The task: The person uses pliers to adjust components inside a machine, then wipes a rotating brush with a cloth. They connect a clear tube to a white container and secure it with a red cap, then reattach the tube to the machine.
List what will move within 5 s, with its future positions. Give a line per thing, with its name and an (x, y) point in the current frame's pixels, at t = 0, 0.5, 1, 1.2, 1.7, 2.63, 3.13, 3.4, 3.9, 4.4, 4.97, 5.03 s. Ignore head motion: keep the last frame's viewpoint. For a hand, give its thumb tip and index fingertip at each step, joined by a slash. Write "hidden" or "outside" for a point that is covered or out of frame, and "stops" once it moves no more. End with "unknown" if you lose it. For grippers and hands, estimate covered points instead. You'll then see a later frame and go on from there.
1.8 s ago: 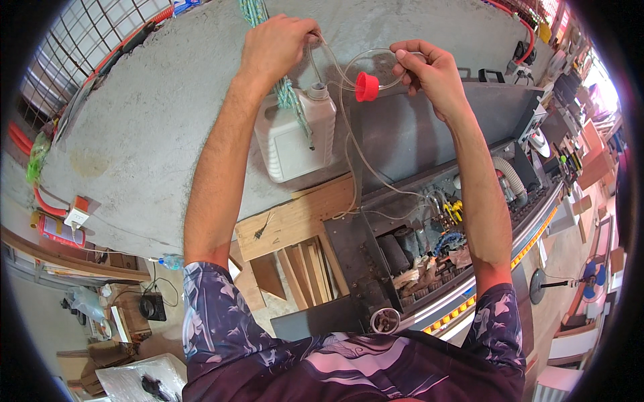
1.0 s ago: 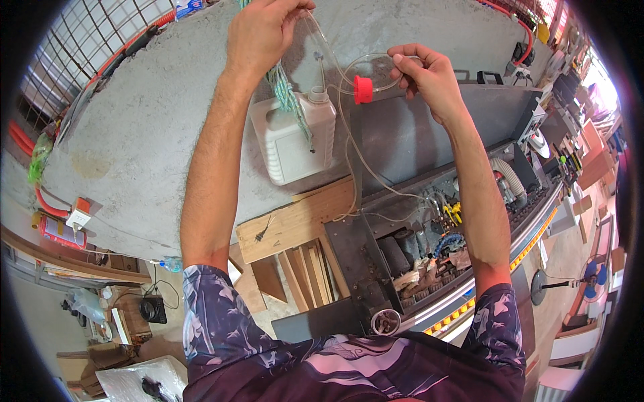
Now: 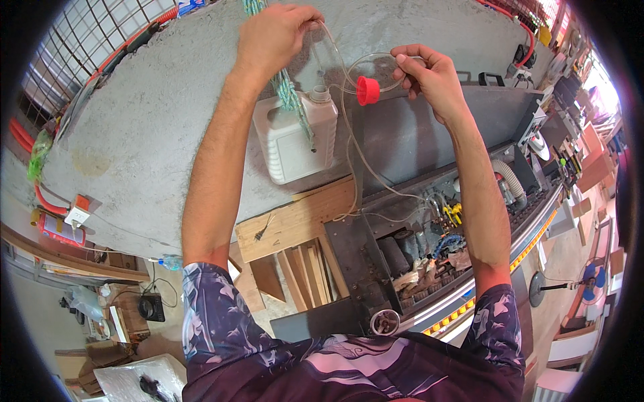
clear plastic tube: (346, 74) (346, 73) (352, 52) (342, 58) stops
red cap: (368, 90) (368, 90) (357, 85) (346, 88) stops
right hand: (400, 57)/(393, 55) (396, 61)/(390, 59) (336, 60)/(341, 56) (342, 56)/(347, 47) (337, 65)/(339, 40) (334, 63)/(340, 37) (332, 64)/(338, 37) (332, 59)/(340, 33) (332, 60)/(340, 32) (333, 66)/(341, 36) stops

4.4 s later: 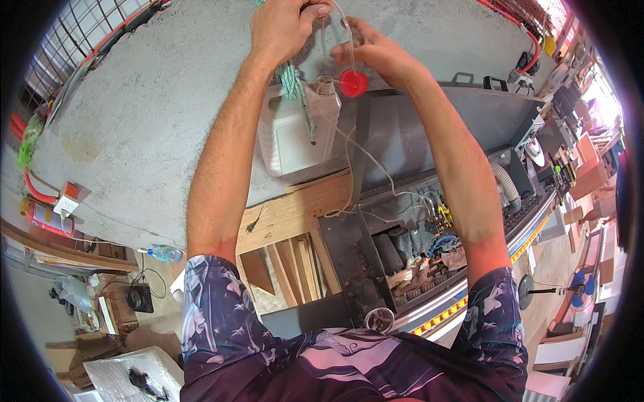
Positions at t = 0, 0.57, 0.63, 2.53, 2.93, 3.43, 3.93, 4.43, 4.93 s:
clear plastic tube: (352, 52) (351, 52) (351, 52) hidden hidden hidden (353, 141) (356, 144) (350, 52)
red cap: (352, 82) (353, 82) (353, 82) hidden hidden hidden (342, 69) (355, 79) (354, 81)
right hand: (342, 57)/(350, 28) (341, 56)/(350, 29) (341, 56)/(350, 30) (430, 279)/(433, 277) (426, 282)/(428, 280) (424, 281)/(426, 279) (422, 271)/(426, 271) (425, 276)/(428, 277) (425, 278)/(428, 275)

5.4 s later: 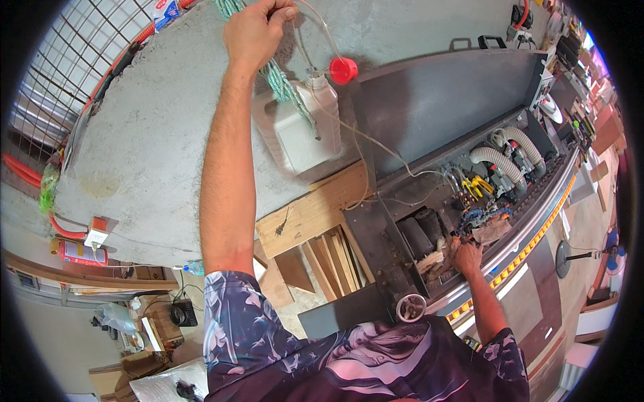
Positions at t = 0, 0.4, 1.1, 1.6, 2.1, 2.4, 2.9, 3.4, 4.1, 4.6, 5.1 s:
clear plastic tube: (331, 40) (329, 40) (326, 39) (322, 26) (344, 26) (344, 26) (344, 27) stops
right hand: (458, 254)/(461, 254) (456, 255)/(459, 255) (448, 161)/(453, 161) (312, 41)/(308, 21) (328, 39)/(328, 26) (328, 39)/(331, 18) (323, 50)/(332, 27) (323, 54)/(322, 34) (318, 55)/(329, 33) (322, 49)/(325, 29) (328, 53)/(340, 29)

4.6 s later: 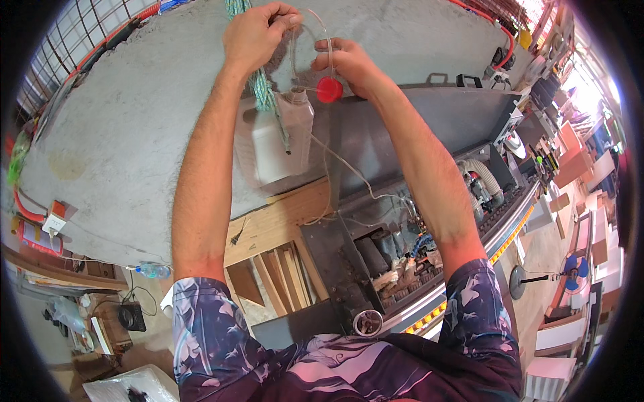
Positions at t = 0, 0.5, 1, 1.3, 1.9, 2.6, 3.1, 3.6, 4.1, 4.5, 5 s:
clear plastic tube: (330, 50) (333, 51) (331, 52) (332, 52) (334, 34) (372, 58) (375, 60) (369, 60) (387, 64) stops
left hand: (300, 17)/(296, 16) (300, 18)/(296, 18) (300, 16)/(295, 16) (297, 17)/(294, 20) (305, 19)/(298, 18) (294, 69)/(297, 67) (296, 63)/(304, 46) (301, 64)/(306, 35) (306, 62)/(309, 37) (301, 64)/(304, 44) (292, 61)/(301, 44)
right hand: (312, 66)/(317, 47) (315, 71)/(330, 50) (315, 67)/(324, 53) (314, 67)/(314, 58) (308, 52)/(304, 53) (321, 40)/(317, 42) (321, 48)/(334, 35) (313, 46)/(317, 40) (310, 53)/(309, 55) (318, 49)/(314, 51) (317, 48)/(313, 51)

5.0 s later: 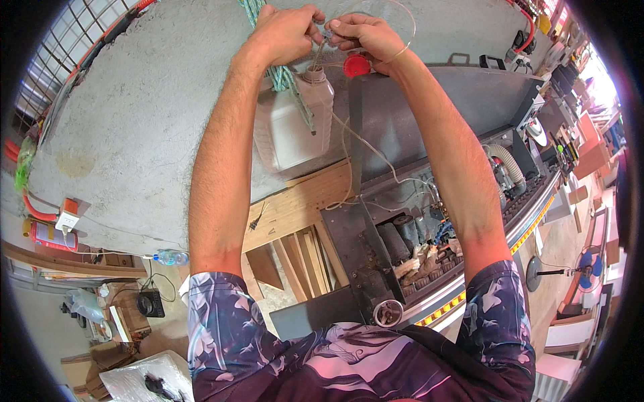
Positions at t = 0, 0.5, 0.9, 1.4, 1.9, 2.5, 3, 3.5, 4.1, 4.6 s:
clear plastic tube: (412, 41) (417, 39) (418, 39) (430, 42) (433, 42) (415, 38) stops
left hand: (306, 39)/(315, 20) (305, 34)/(315, 17) (310, 32)/(313, 20) (311, 36)/(312, 31) (312, 25)/(309, 26) (332, 33)/(317, 21) (331, 36)/(319, 26) (330, 37)/(318, 26) (316, 38)/(316, 27) (326, 41)/(318, 32)
right hand: (332, 24)/(328, 27) (342, 18)/(337, 23) (341, 16)/(334, 20) outside/(359, 4) outside/(361, 4) (337, 16)/(333, 21) (343, 16)/(333, 17) (337, 19)/(332, 22) (334, 17)/(335, 20) (338, 17)/(337, 20)

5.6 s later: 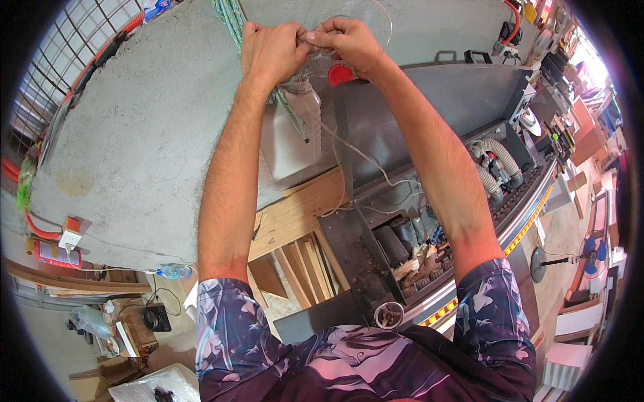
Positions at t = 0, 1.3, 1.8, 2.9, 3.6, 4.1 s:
right hand: (306, 39)/(313, 39) (311, 33)/(312, 35) (305, 34)/(316, 41) (305, 35)/(305, 40) (308, 32)/(300, 36) (310, 29)/(305, 33)

